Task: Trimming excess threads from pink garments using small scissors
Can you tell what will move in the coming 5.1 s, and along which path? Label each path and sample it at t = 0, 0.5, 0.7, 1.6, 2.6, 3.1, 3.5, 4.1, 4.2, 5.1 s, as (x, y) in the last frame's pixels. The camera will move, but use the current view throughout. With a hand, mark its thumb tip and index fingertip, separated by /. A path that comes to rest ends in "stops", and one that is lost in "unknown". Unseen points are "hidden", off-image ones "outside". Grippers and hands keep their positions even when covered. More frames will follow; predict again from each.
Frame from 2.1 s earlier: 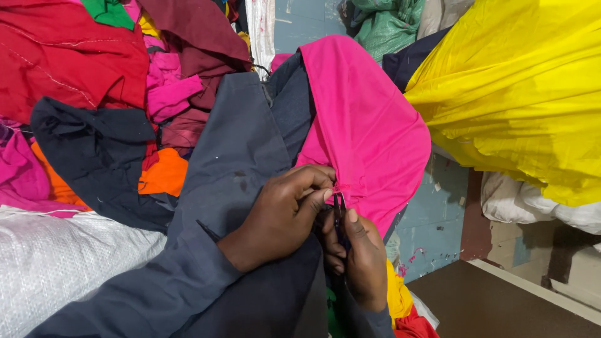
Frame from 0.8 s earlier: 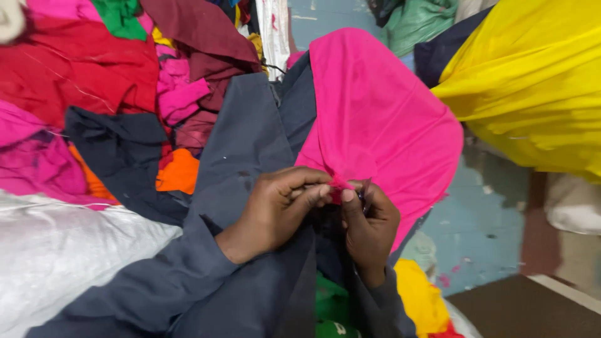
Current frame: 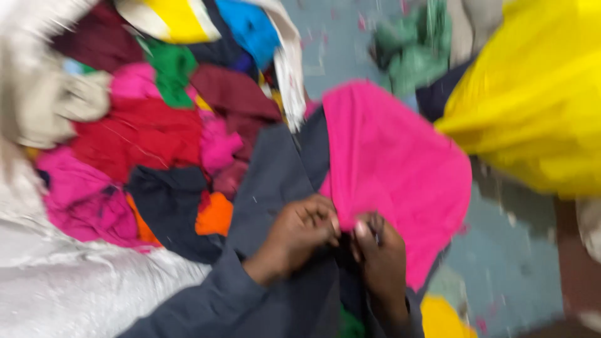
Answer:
small thread scissors with blue handle: (377, 230) (373, 226) (371, 225) (348, 239) hidden hidden hidden hidden hidden hidden
bright pink garment: (394, 174) (392, 170) (395, 176) (392, 190) (393, 187) (404, 196) (404, 195) (401, 194) stops
right hand: (358, 221)/(353, 235) (357, 221)/(345, 219) (359, 222)/(350, 219) (357, 242)/(328, 246) (402, 289)/(382, 271) (449, 328)/(431, 303) (391, 173)/(386, 165) (426, 167)/(423, 159) (431, 170)/(428, 164) (595, 285)/(597, 273)

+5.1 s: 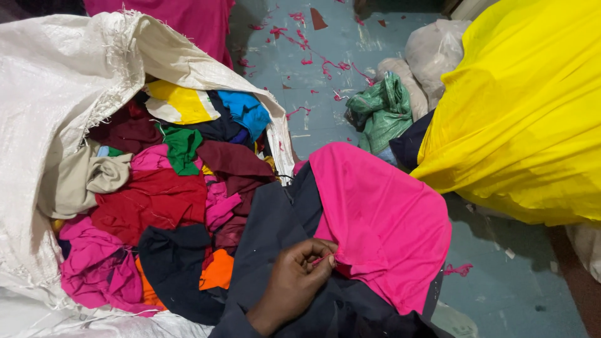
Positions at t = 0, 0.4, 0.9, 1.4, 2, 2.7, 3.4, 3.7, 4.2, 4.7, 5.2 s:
small thread scissors with blue handle: hidden hidden (379, 271) (368, 254) (360, 257) (357, 254) (341, 265) (342, 263) (343, 264) (365, 266) (359, 265)
bright pink garment: (380, 223) (379, 223) (368, 204) (365, 205) (365, 204) (363, 203) (356, 206) (358, 206) (357, 208) (357, 208) (371, 221)
left hand: (335, 259)/(333, 262) (334, 259)/(333, 261) (329, 253)/(327, 255) (329, 249)/(327, 250) (326, 245)/(329, 244) (319, 236)/(323, 236) (322, 251)/(326, 253) stops

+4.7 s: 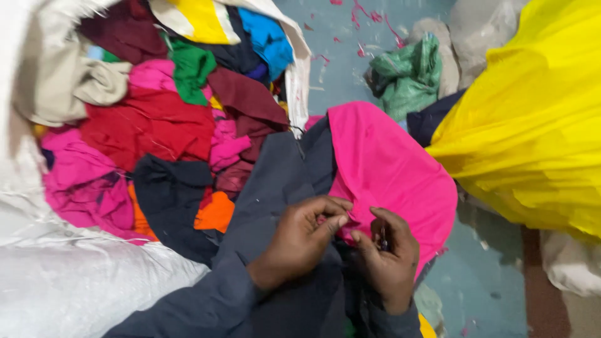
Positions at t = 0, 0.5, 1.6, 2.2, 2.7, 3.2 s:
small thread scissors with blue handle: (382, 238) (374, 236) (373, 215) (375, 211) (374, 218) (376, 218)
bright pink garment: (391, 178) (401, 195) (395, 176) stops
left hand: (344, 217)/(347, 220) (346, 218)/(349, 216) (351, 218)/(352, 205) (337, 204)/(339, 205) (352, 216)/(355, 200) (349, 219)/(356, 218)
right hand: (357, 234)/(370, 217) (363, 225)/(360, 213) (354, 207)/(347, 213) (360, 205)/(358, 219) (356, 212)/(354, 217) (355, 210)/(356, 222)

